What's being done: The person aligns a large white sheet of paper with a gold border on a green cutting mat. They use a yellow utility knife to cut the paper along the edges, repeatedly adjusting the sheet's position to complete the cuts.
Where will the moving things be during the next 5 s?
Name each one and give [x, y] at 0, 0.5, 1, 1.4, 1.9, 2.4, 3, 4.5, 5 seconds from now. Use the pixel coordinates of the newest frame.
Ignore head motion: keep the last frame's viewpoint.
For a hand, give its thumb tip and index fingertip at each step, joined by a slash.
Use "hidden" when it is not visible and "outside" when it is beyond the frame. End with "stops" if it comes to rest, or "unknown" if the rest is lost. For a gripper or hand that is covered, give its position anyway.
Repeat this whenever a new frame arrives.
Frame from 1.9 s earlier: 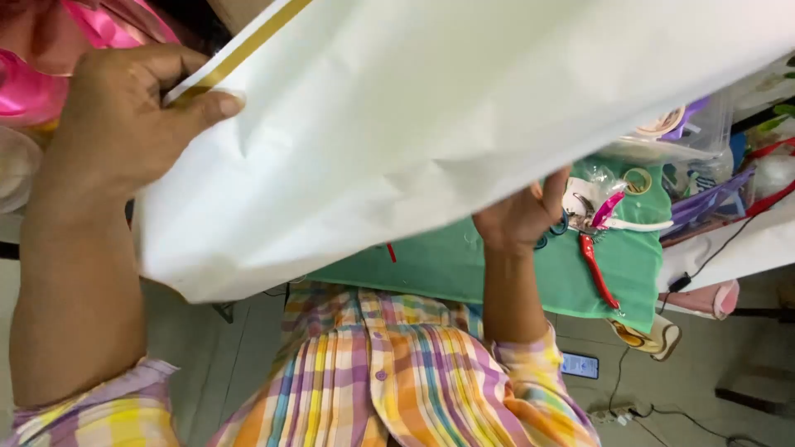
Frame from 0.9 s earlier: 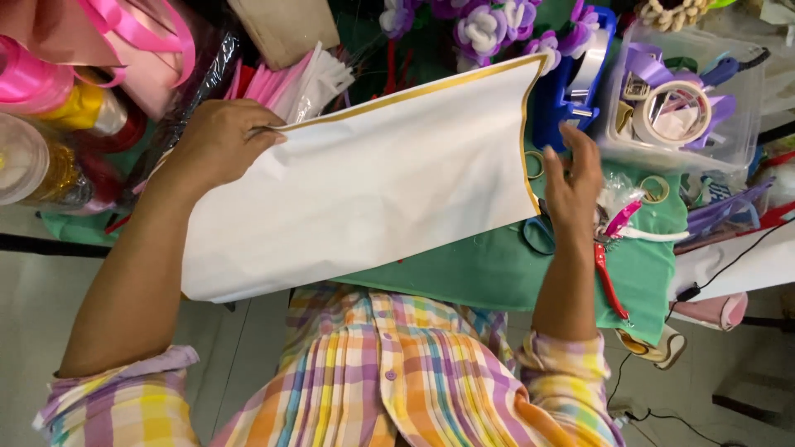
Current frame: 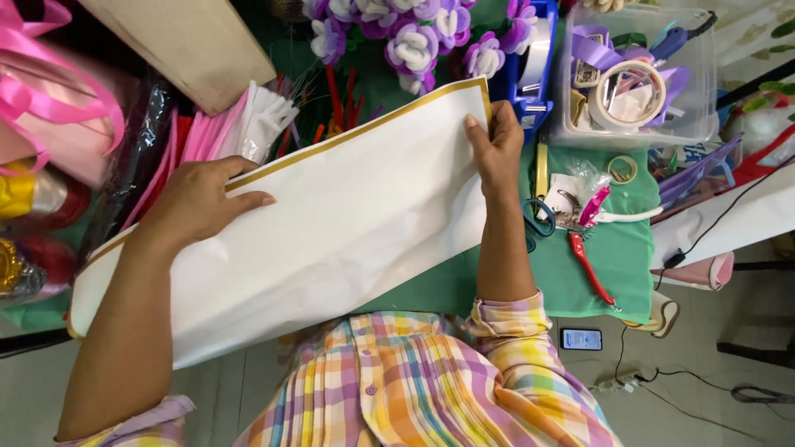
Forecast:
white paper sheet with gold border: [311, 233] [318, 225] [311, 229] [318, 230] [336, 226] [327, 224] [331, 231] [328, 240] [334, 232]
left hand: [270, 201]/[255, 169] [267, 191]/[253, 181] [269, 186]/[254, 187] [266, 184]/[259, 179] [168, 229]/[165, 219] [96, 245]/[100, 233] [76, 263]/[74, 245] [344, 197]/[326, 146] [333, 175]/[322, 149]
right hand: [470, 118]/[484, 125] [492, 114]/[506, 136] [499, 115]/[497, 128] [511, 115]/[508, 127] [524, 105]/[529, 124] [522, 103]/[528, 124] [532, 109]/[544, 136] [511, 124]/[507, 132] [511, 124]/[506, 133]

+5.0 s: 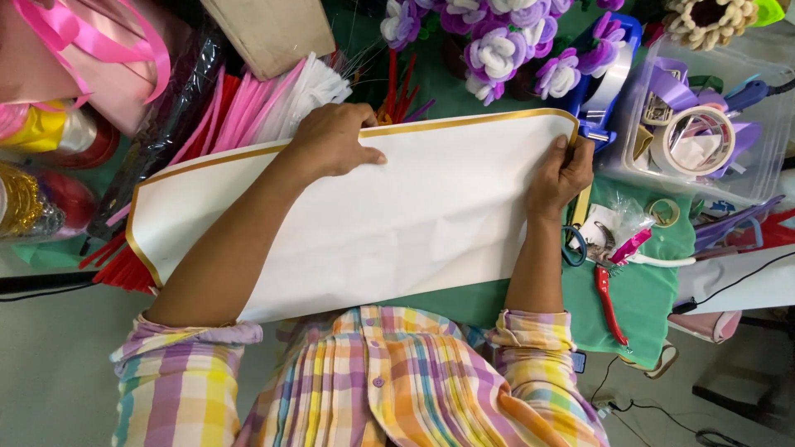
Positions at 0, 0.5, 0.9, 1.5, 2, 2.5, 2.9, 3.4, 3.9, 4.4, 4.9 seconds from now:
white paper sheet with gold border: [366, 217] [360, 215] [370, 211] [455, 194] [462, 138] [445, 110] [414, 112] [384, 117] [396, 128] [393, 131] [384, 139]
left hand: [380, 160]/[373, 130] [377, 141]/[374, 141] [370, 154]/[361, 153] [311, 193]/[311, 178] [276, 121]/[287, 129] [299, 89]/[298, 104] [294, 87]/[299, 94] [275, 86]/[273, 92] [309, 97]/[299, 96] [316, 96]/[299, 81] [330, 186]/[272, 146]
right hand: [570, 140]/[562, 149] [571, 138]/[564, 148] [613, 150]/[601, 160] [611, 235]/[611, 192] [530, 216]/[546, 179] [530, 146]/[536, 128] [482, 154]/[479, 149] [458, 162]/[456, 158] [475, 170]/[493, 147] [381, 219]/[384, 176] [377, 222]/[386, 172]

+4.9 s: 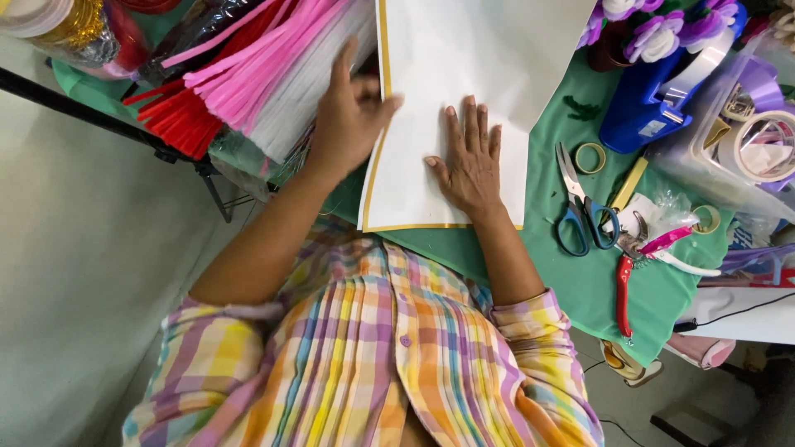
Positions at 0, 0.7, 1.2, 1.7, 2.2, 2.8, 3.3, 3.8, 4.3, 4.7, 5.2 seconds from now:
white paper sheet with gold border: [466, 68] [459, 70] [452, 91] [458, 103] [465, 108] [466, 111] [464, 111] [470, 115] [462, 117] [463, 123] [466, 124]
left hand: [400, 102]/[355, 42] [394, 172]/[378, 199] [373, 165]/[362, 191] [375, 164]/[361, 191] [375, 171]/[371, 189] [375, 161]/[375, 181] [373, 157]/[363, 185] [380, 159]/[364, 187] [384, 164]/[364, 189] [388, 166]/[373, 187] [389, 169]/[370, 190]
right hand: [429, 158]/[451, 109] [435, 154]/[458, 109] [543, 147]/[560, 133] [527, 176]/[514, 187] [524, 183]/[517, 183] [529, 180]/[525, 179] [538, 183]/[533, 200] [534, 198]/[533, 204] [535, 187]/[537, 199] [535, 188]/[542, 193] [449, 224]/[443, 199]

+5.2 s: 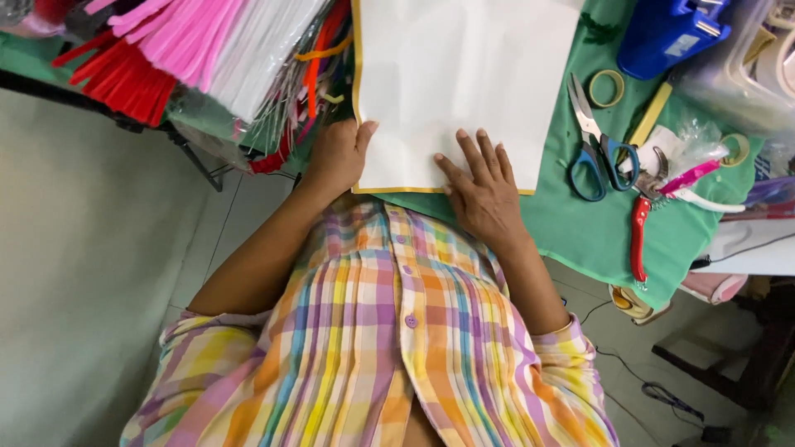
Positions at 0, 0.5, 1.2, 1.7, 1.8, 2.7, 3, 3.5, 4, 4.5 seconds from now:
left hand: [375, 124]/[357, 150] [374, 129]/[348, 151] [373, 144]/[349, 157] [377, 144]/[366, 153] [376, 143]/[367, 151] [372, 139]/[362, 153] [372, 142]/[356, 157] [373, 150]/[357, 155] stops
right hand: [447, 182]/[438, 154] [442, 187]/[435, 154] [551, 163]/[570, 137] [539, 173]/[529, 171] [540, 172]/[531, 170] [541, 165]/[541, 179] [539, 164]/[544, 181] [535, 165]/[541, 181] [531, 168]/[538, 176] [532, 174]/[535, 163]

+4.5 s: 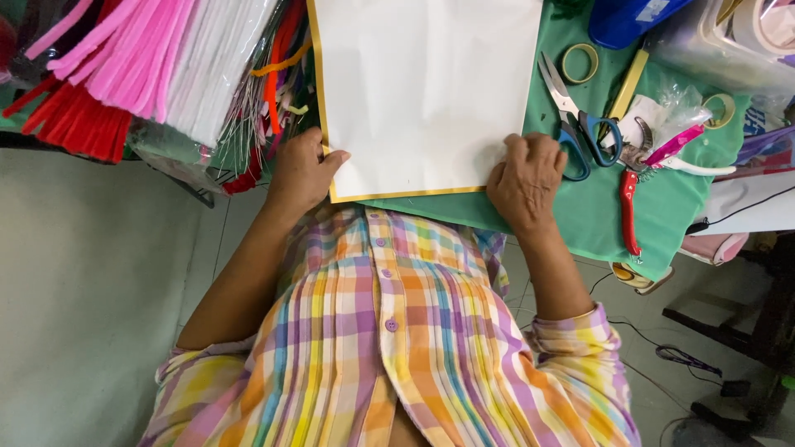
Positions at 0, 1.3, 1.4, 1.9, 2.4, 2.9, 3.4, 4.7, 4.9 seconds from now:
white paper sheet with gold border: [425, 65] [423, 69] [423, 67] [422, 62] [422, 64] [423, 44] stops
yellow utility knife: [630, 83] [630, 83] [630, 83] [630, 83] [630, 83] [630, 83] [630, 83] [669, 46] [694, 47]
left hand: [345, 153]/[328, 159] [339, 151]/[326, 150] [338, 141]/[326, 147] [324, 126]/[326, 143] [434, 160]/[439, 145] [460, 179]/[476, 142] [464, 187]/[481, 144] [457, 183]/[477, 141] [458, 183]/[478, 140]
right hand: [509, 159]/[510, 148] [458, 183]/[499, 149] [458, 183]/[499, 149] [458, 182]/[498, 149] [459, 181]/[498, 148] [458, 185]/[499, 151] [483, 187]/[513, 155] [652, 62]/[668, 70] [675, 63]/[690, 71]

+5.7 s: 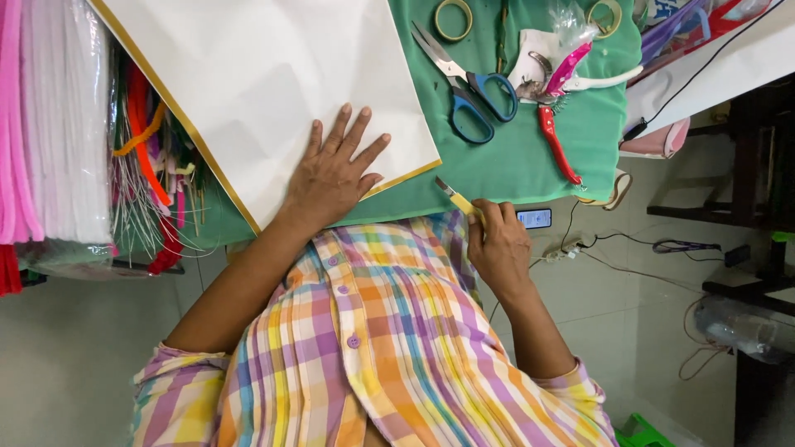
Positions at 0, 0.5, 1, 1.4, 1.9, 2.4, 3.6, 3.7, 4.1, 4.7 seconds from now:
white paper sheet with gold border: [276, 81] [276, 81] [265, 73] [266, 72] [266, 72] [264, 72] stops
yellow utility knife: [461, 202] [454, 195] [454, 194] [454, 190] [454, 191] [454, 190] stops
left hand: [381, 177]/[387, 137] [380, 178]/[404, 141] [380, 172]/[434, 146] [386, 170]/[430, 147] [392, 169]/[435, 150] [385, 170]/[438, 133] [385, 178]/[419, 140] stops
right hand: [471, 217]/[472, 203] [459, 214]/[462, 197] [458, 213]/[462, 193] [459, 208]/[465, 193] [459, 209]/[465, 194] [459, 208]/[465, 194] [461, 202]/[463, 190] stops

